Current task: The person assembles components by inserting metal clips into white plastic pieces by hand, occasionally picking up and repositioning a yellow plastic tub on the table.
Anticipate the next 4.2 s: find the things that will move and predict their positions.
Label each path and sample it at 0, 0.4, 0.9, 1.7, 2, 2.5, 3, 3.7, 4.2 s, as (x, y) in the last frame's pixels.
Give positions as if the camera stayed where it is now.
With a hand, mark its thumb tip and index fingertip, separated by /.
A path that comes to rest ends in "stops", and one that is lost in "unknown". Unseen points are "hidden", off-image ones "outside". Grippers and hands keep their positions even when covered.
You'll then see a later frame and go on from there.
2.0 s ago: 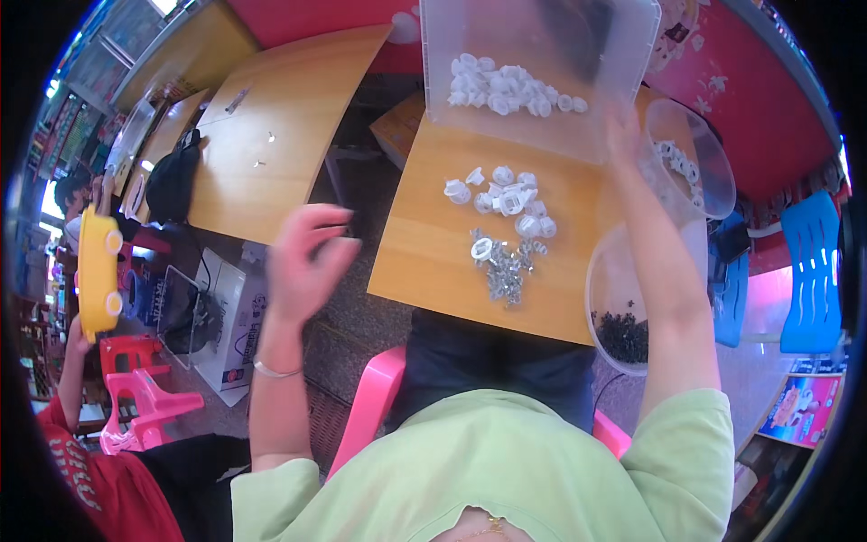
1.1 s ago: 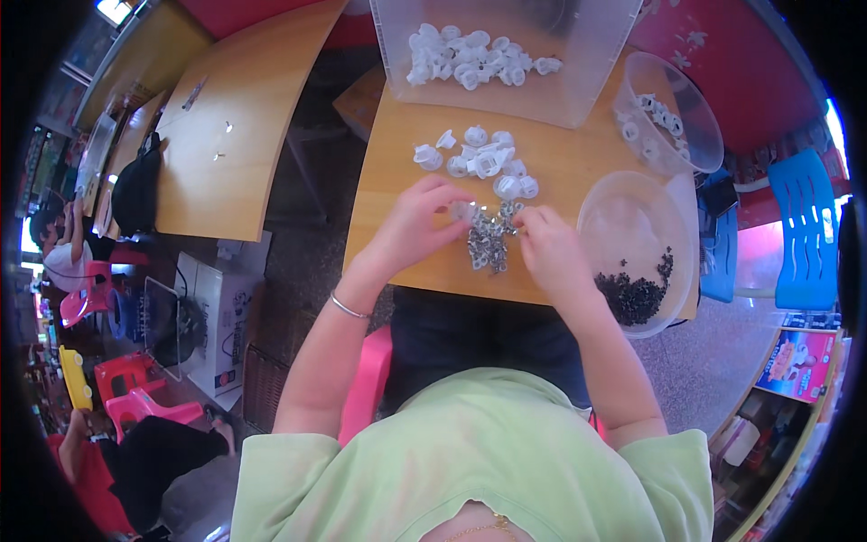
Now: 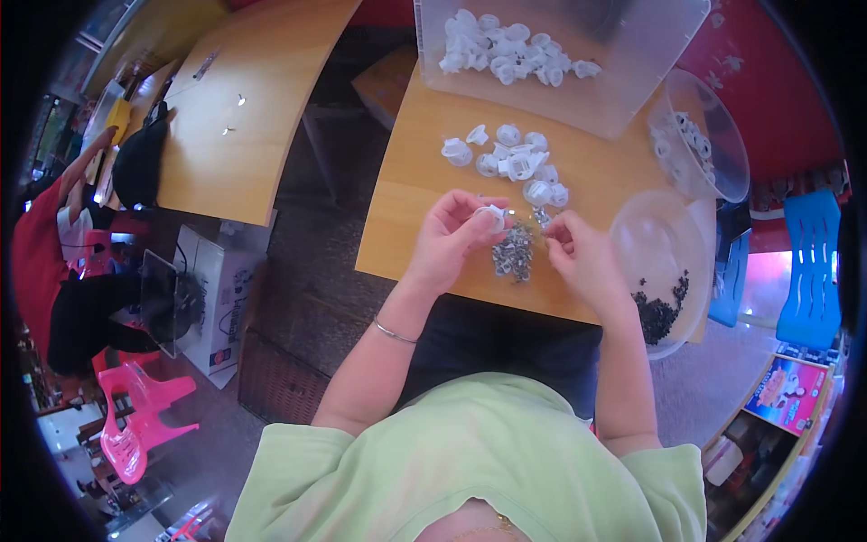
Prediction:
white round plastic piece: (492, 218) (498, 229) (499, 228) hidden hidden hidden (493, 208) (507, 219) (504, 203)
left hand: (492, 210)/(488, 202) (501, 212)/(501, 209) (505, 212)/(515, 208) (544, 232)/(535, 223) (531, 227)/(527, 221) (537, 218)/(530, 210) (503, 195)/(513, 186) (512, 204)/(523, 193) (503, 195)/(514, 175)
right hand: (561, 242)/(563, 234) (564, 238)/(560, 228) (573, 227)/(567, 220) (563, 220)/(555, 213) (567, 216)/(559, 205) (577, 217)/(571, 210) (564, 230)/(561, 222) (577, 234)/(573, 221) (569, 231)/(569, 221)

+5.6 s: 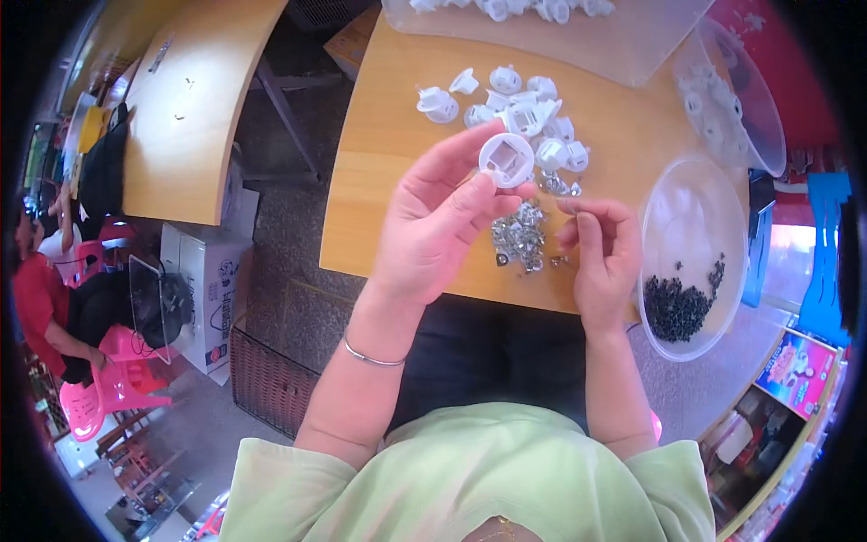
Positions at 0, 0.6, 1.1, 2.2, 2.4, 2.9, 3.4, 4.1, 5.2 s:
white round plastic piece: (505, 160) (515, 177) (516, 181) (461, 180) (449, 181) (453, 179) (458, 173) (502, 177) (104, 203)
small metal clip: (574, 211) (585, 208) (572, 226) (557, 242) (550, 242) (555, 240) (559, 233) hidden hidden
left hand: (487, 176)/(495, 119) (497, 194)/(505, 134) (496, 194)/(506, 139) (428, 158)/(474, 152) (417, 159)/(464, 153) (420, 157)/(465, 151) (430, 151)/(471, 143) (474, 152)/(501, 144) (96, 219)/(89, 148)
right hand: (586, 211)/(584, 204) (600, 213)/(604, 205) (586, 225)/(588, 221) (567, 243)/(575, 239) (564, 244)/(573, 237) (566, 245)/(573, 239) (568, 241)/(577, 233) (580, 227)/(584, 222) (582, 232)/(585, 227)

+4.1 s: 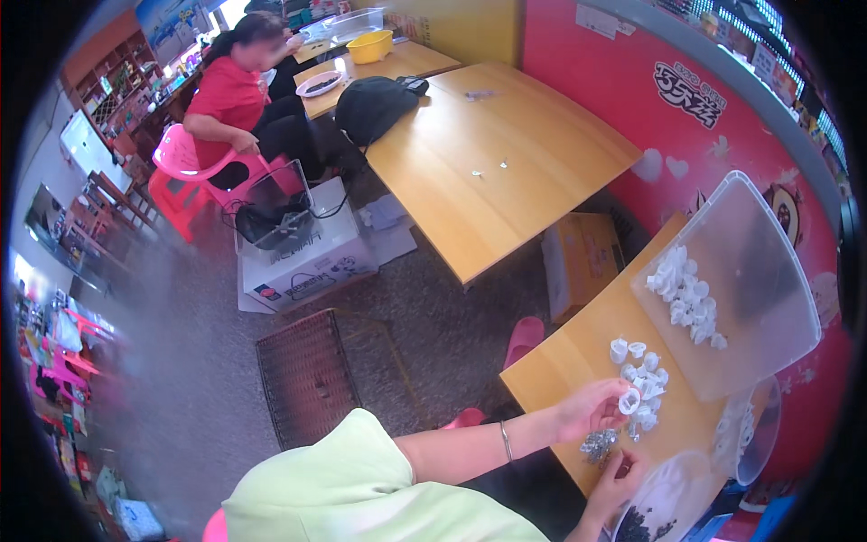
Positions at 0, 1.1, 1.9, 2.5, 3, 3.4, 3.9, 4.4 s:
white round plastic piece: (629, 401) (608, 293) (488, 283) (473, 285) hidden hidden hidden (644, 391)
left hand: (629, 382)/(639, 387) (586, 279)/(623, 262) (477, 265)/(497, 250) (455, 286)/(480, 249) (478, 529)/outside outside outside (639, 383)/(651, 371)
right hand: (624, 450)/(628, 449) (625, 453)/(628, 451) (617, 452)/(624, 449) (605, 459)/(618, 449) (617, 453)/(625, 449) (638, 464)/(644, 462) (636, 511)/(650, 501) (630, 509)/(640, 505)

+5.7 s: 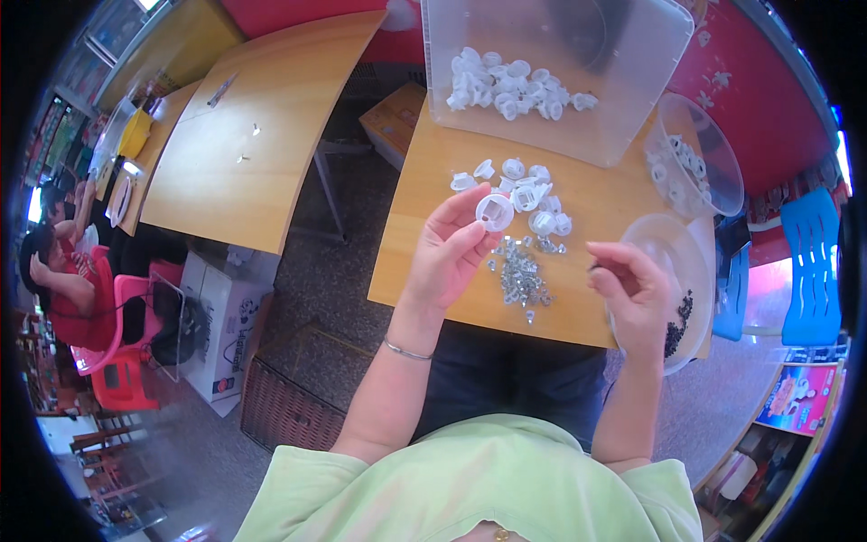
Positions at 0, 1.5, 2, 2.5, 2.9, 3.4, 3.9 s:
white round plastic piece: (494, 213) (474, 215) (503, 209) (505, 208) (501, 209) (491, 216) (515, 234)
small black insert: (593, 266) (521, 238) hidden hidden hidden (535, 209) (551, 225)
left hand: (479, 222)/(484, 180) (482, 217)/(468, 197) (499, 205)/(493, 194) (478, 192)/(492, 184) (473, 197)/(495, 183) (469, 204)/(489, 188) (496, 226)/(510, 212)
right hand: (596, 270)/(595, 250) (528, 241)/(527, 226) (556, 235)/(554, 222) (556, 227)/(556, 217) (552, 223)/(553, 214) (546, 214)/(546, 202) (559, 228)/(555, 212)

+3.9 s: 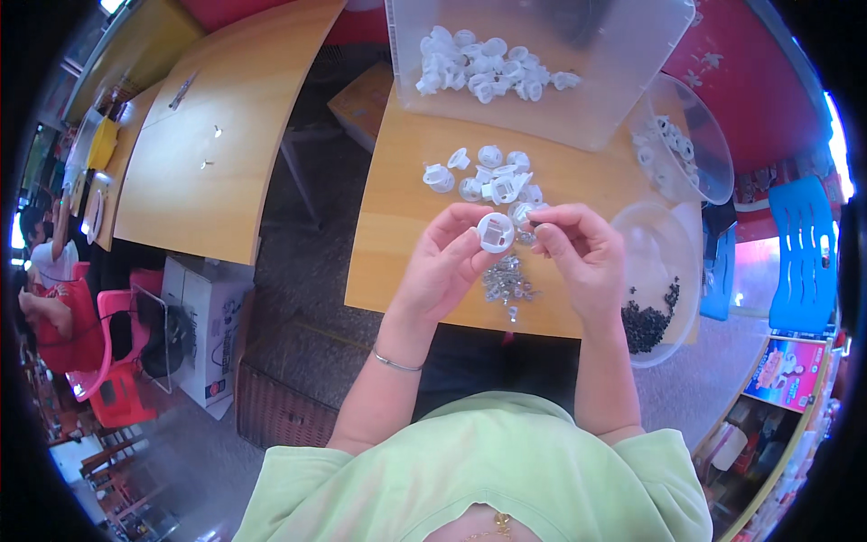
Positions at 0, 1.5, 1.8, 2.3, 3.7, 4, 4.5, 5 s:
white round plastic piece: (494, 232) (530, 223) (528, 229) (535, 223) (493, 216) (489, 213) (508, 239) (526, 271)
small black insert: (534, 224) hidden (536, 222) (543, 217) (492, 214) hidden hidden hidden
left hand: (474, 225)/(489, 208) (520, 236)/(522, 218) (514, 237)/(522, 216) (521, 237)/(520, 231) (482, 226)/(481, 214) (486, 231)/(484, 219) (503, 253)/(499, 251) (520, 291)/(515, 291)
right hand: (543, 227)/(538, 208) (539, 226)/(545, 222) (534, 222)/(536, 206) (540, 220)/(544, 205) (503, 215)/(500, 196) (498, 219)/(504, 201) (512, 249)/(528, 226) (530, 277)/(549, 262)

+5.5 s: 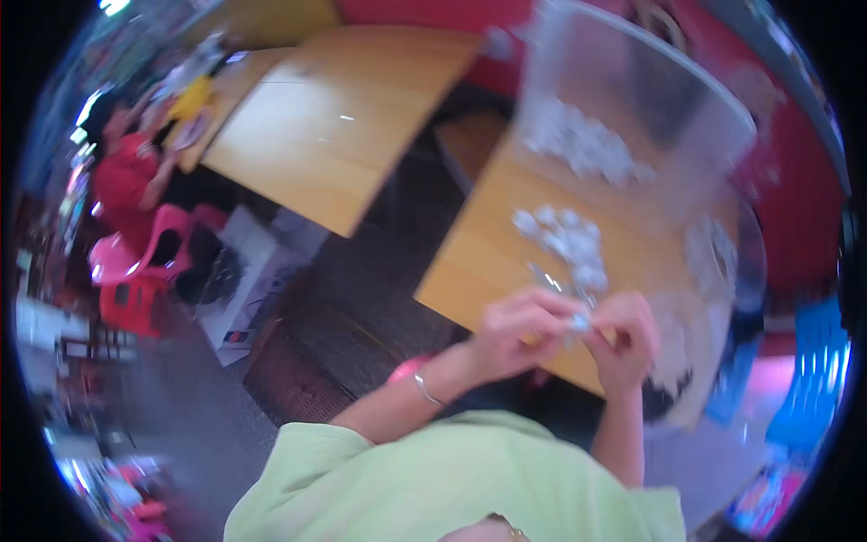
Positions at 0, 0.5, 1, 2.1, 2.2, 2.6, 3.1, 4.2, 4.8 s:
white round plastic piece: (578, 321) hidden hidden (532, 268) (526, 264) (513, 265) (502, 264) (519, 246) (513, 241)
small black insert: hidden hidden hidden hidden hidden (515, 264) (502, 263) (516, 242) (510, 236)
left hand: (567, 328)/(569, 325) (536, 282)/(542, 271) (534, 270)/(536, 262) (528, 257)/(525, 248) (524, 255)/(521, 248) (515, 260)/(515, 254) (506, 257)/(506, 254) (514, 241)/(512, 226) (506, 236)/(510, 227)
right hand: (580, 324)/(601, 319) (652, 398)/(669, 359) (648, 398)/(659, 368) (568, 345)/(582, 310) (569, 340)/(581, 309) (584, 316)/(589, 307) (568, 319)/(579, 309) (586, 321)/(587, 305) (588, 319)/(587, 306)

